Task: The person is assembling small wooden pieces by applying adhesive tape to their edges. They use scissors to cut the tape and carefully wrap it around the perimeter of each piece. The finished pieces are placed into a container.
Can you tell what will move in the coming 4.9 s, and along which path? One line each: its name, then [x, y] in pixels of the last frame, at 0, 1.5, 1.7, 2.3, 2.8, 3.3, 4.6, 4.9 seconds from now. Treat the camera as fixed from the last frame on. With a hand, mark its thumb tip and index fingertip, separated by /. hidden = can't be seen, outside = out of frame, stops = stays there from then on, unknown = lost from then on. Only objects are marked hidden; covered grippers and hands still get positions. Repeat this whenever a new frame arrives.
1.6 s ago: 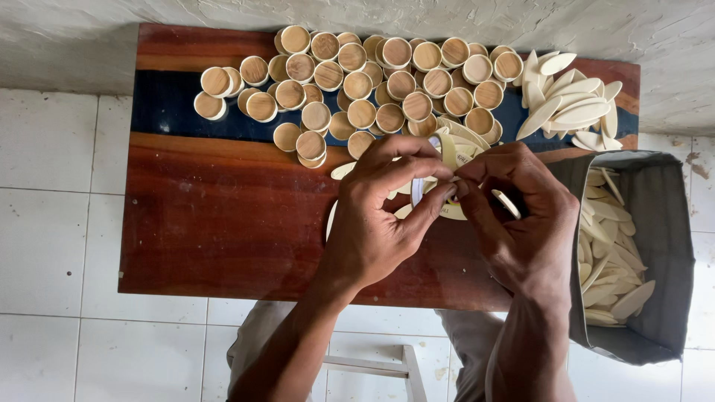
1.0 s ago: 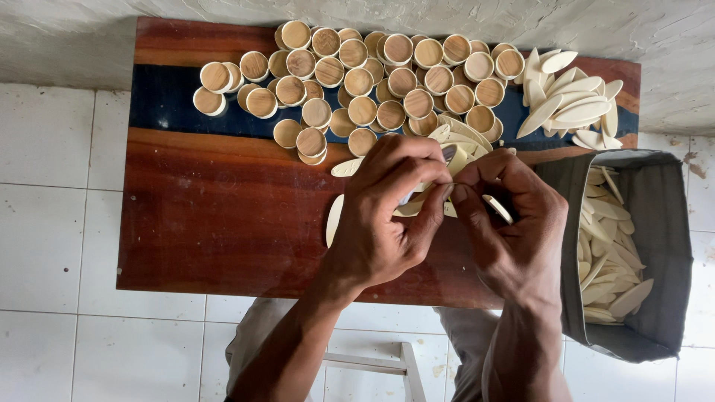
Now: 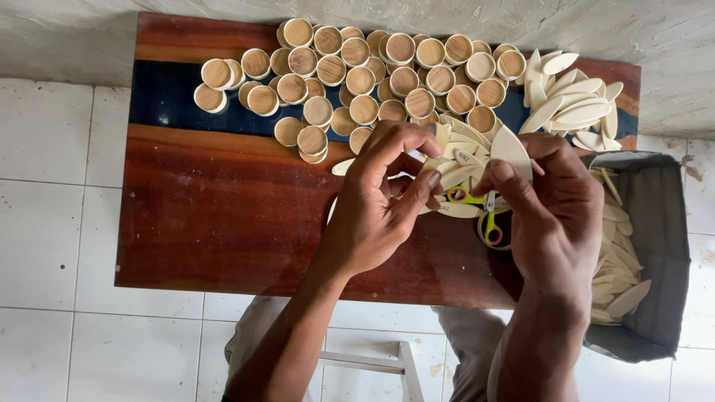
roll of cream adhesive tape: [436, 147] [453, 133] [495, 130] [474, 142] [493, 140] [504, 131] [504, 132] [497, 129]
plain oval wooden piece: [511, 160] [452, 211] [447, 193] [417, 159] [439, 160] [454, 166] [452, 168] [443, 179]
left hand: [435, 171]/[436, 161] [458, 199]/[449, 206] [451, 184]/[443, 191] [415, 150]/[411, 152] [445, 165]/[429, 165] [460, 178]/[442, 177] [462, 177]/[440, 178] [441, 167]/[435, 161]
right hand: [497, 166]/[504, 165] [463, 164]/[466, 160] [500, 154]/[494, 162] [466, 177]/[475, 182] [476, 177]/[481, 177] [475, 173]/[478, 177] [473, 172]/[477, 183] [482, 167]/[493, 168]

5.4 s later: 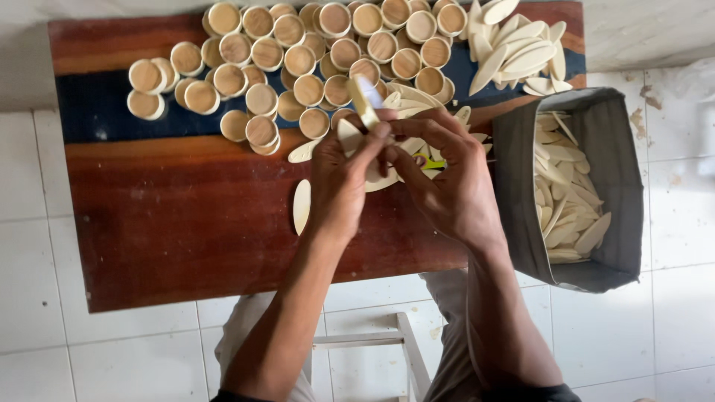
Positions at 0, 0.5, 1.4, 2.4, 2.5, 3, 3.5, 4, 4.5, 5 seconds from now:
roll of cream adhesive tape: [364, 104] [353, 97] [398, 94] [444, 124] [443, 124] [410, 116] [351, 97] [368, 118] [370, 85] [402, 125]
scissors with yellow-green handles: [440, 165] [438, 154] [519, 149] [511, 108] [509, 109] [474, 121] [463, 121] [436, 151] [495, 125] [467, 113]
plain oval wooden piece: [351, 140] [336, 130] [372, 134] [413, 158] [415, 158] [397, 146] [351, 120] [359, 121] [367, 121] [371, 127]
oval wooden piece with handwritten mark: hidden [426, 118] [506, 125] [521, 32] [514, 35] [464, 54] [445, 61] [392, 108] [399, 109] [433, 130]
left hand: [387, 131]/[395, 119] [377, 115]/[380, 106] [404, 124]/[425, 104] [450, 151]/[451, 121] [451, 152]/[452, 117] [417, 135]/[433, 99] [387, 107]/[358, 50] [409, 131]/[409, 111] [401, 119]/[410, 117] [448, 147]/[442, 150]
right hand: [389, 149]/[386, 130] [437, 179]/[449, 166] [525, 168]/[531, 174] [459, 130]/[463, 130] [460, 128]/[465, 137] [432, 137]/[435, 137] [467, 143]/[425, 156] [451, 173]/[417, 202] [489, 158]/[451, 152] [435, 140]/[449, 158]

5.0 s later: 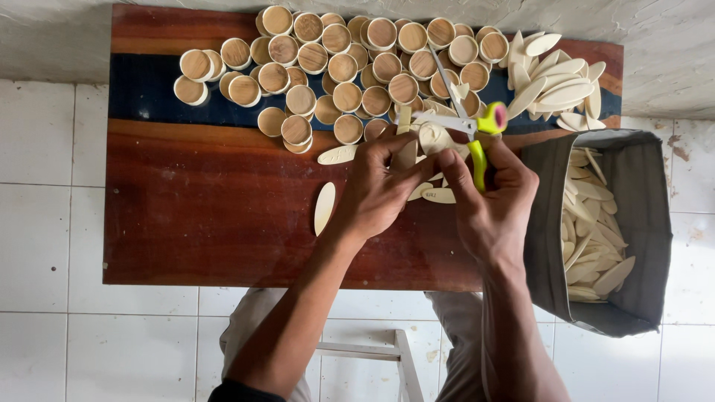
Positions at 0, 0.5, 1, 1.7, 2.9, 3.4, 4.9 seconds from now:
roll of cream adhesive tape: [404, 136] [391, 118] [403, 117] [395, 133] [407, 126] [411, 140] [415, 168]
scissors with yellow-green handles: [469, 126] [499, 136] [482, 122] [432, 137] [509, 124] [484, 158] [536, 124]
plain oval wooden piece: [374, 139] [378, 144] [374, 137] [377, 144] [385, 144] [400, 155] hidden
oval wooden piece with handwritten mark: [437, 141] [459, 148] stops
left hand: [450, 159]/[445, 161] [413, 140]/[392, 111] [405, 142]/[410, 91] [434, 144]/[424, 112] [413, 149]/[410, 107] [422, 163]/[435, 130] [446, 163]/[452, 170]
right hand: [438, 152]/[452, 169] [491, 152]/[491, 156] [476, 133]/[468, 155] [430, 156]/[426, 162] [445, 161]/[475, 125] [435, 157]/[469, 142] [472, 140]/[491, 129]

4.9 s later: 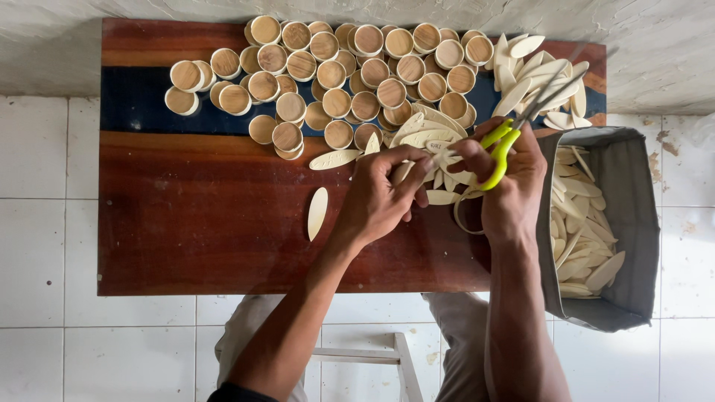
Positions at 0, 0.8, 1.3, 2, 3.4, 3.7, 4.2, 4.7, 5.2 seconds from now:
roll of cream adhesive tape: [402, 171] [372, 155] [373, 155] hidden hidden hidden [388, 159] [391, 172] [394, 173]
scissors with yellow-green handles: [517, 124] [410, 164] [408, 164] [409, 163] [385, 178] [422, 160] [463, 151] [488, 163] [482, 169]
plain oval wooden piece: hidden hidden hidden [371, 159] [338, 162] [331, 163] [351, 168] [350, 164] [352, 157]
left hand: [432, 165]/[438, 172] [395, 137]/[403, 138] [396, 138]/[407, 139] [401, 142]/[410, 144] [364, 158]/[375, 161] [357, 160]/[368, 163] [387, 167]/[405, 151] [391, 154]/[409, 129] [393, 142]/[404, 132]
right hand: [456, 142]/[476, 131] [391, 202]/[407, 175] [385, 200]/[402, 177] [385, 202]/[401, 181] [356, 211]/[374, 196] [389, 191]/[408, 175] [424, 174]/[475, 146] [463, 187]/[500, 154] [453, 190]/[493, 156]

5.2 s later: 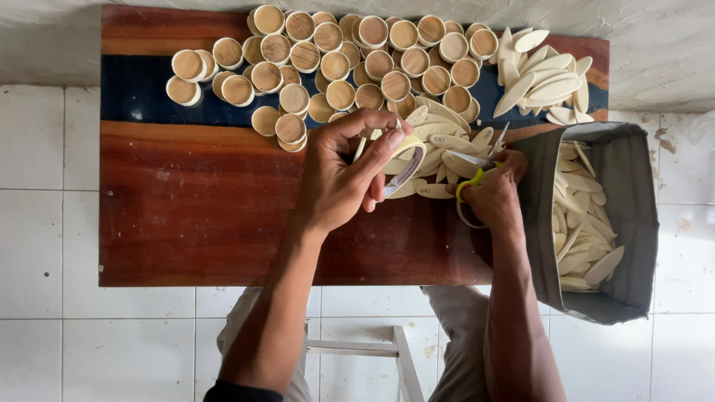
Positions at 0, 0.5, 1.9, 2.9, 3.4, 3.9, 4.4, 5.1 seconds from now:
roll of cream adhesive tape: [403, 165] [394, 161] [416, 158] [435, 161] [414, 172] [447, 152] [458, 145] [484, 144]
scissors with yellow-green handles: [487, 164] [484, 167] [469, 184] stops
plain oval wooden piece: [361, 150] [365, 150] [396, 164] [367, 140] [361, 164] [409, 138] [422, 145] [427, 145]
left hand: [403, 134]/[414, 124] [407, 132]/[416, 121] [426, 148]/[438, 124] [394, 123]/[395, 139] [322, 108]/[366, 147] [399, 117]/[409, 101] [419, 140]/[422, 115] [402, 143]/[412, 124]
right hand: [456, 185]/[496, 152] [460, 190]/[498, 160] [435, 158]/[443, 131] [463, 140]/[458, 135] [372, 185]/[412, 146] [419, 155]/[450, 145] [445, 149]/[463, 138] [476, 134]/[480, 129]

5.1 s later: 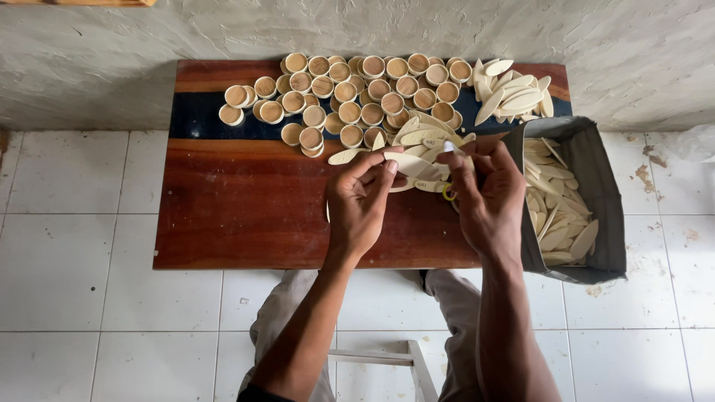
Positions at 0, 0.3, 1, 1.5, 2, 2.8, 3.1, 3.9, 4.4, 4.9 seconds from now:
roll of cream adhesive tape: [459, 163] [435, 207] [430, 198] [432, 201] hidden hidden hidden hidden hidden hidden
plain oval wooden piece: [413, 166] [411, 162] [434, 177] [447, 176] [456, 174] [461, 176] [459, 177] stops
left hand: [393, 165]/[400, 151] [400, 159]/[408, 137] [424, 180]/[435, 159] [427, 186]/[438, 165] [432, 191]/[445, 167] [436, 194]/[451, 172] [435, 197]/[447, 173] [436, 202]/[454, 184] stops
right hand: [452, 156]/[456, 152] [450, 179]/[445, 181] [441, 184]/[435, 184] [441, 190]/[437, 188] [445, 192]/[443, 191] [446, 192]/[444, 191] [442, 194]/[439, 195] [443, 195]/[443, 199] [447, 200]/[448, 214] [449, 199]/[449, 215]

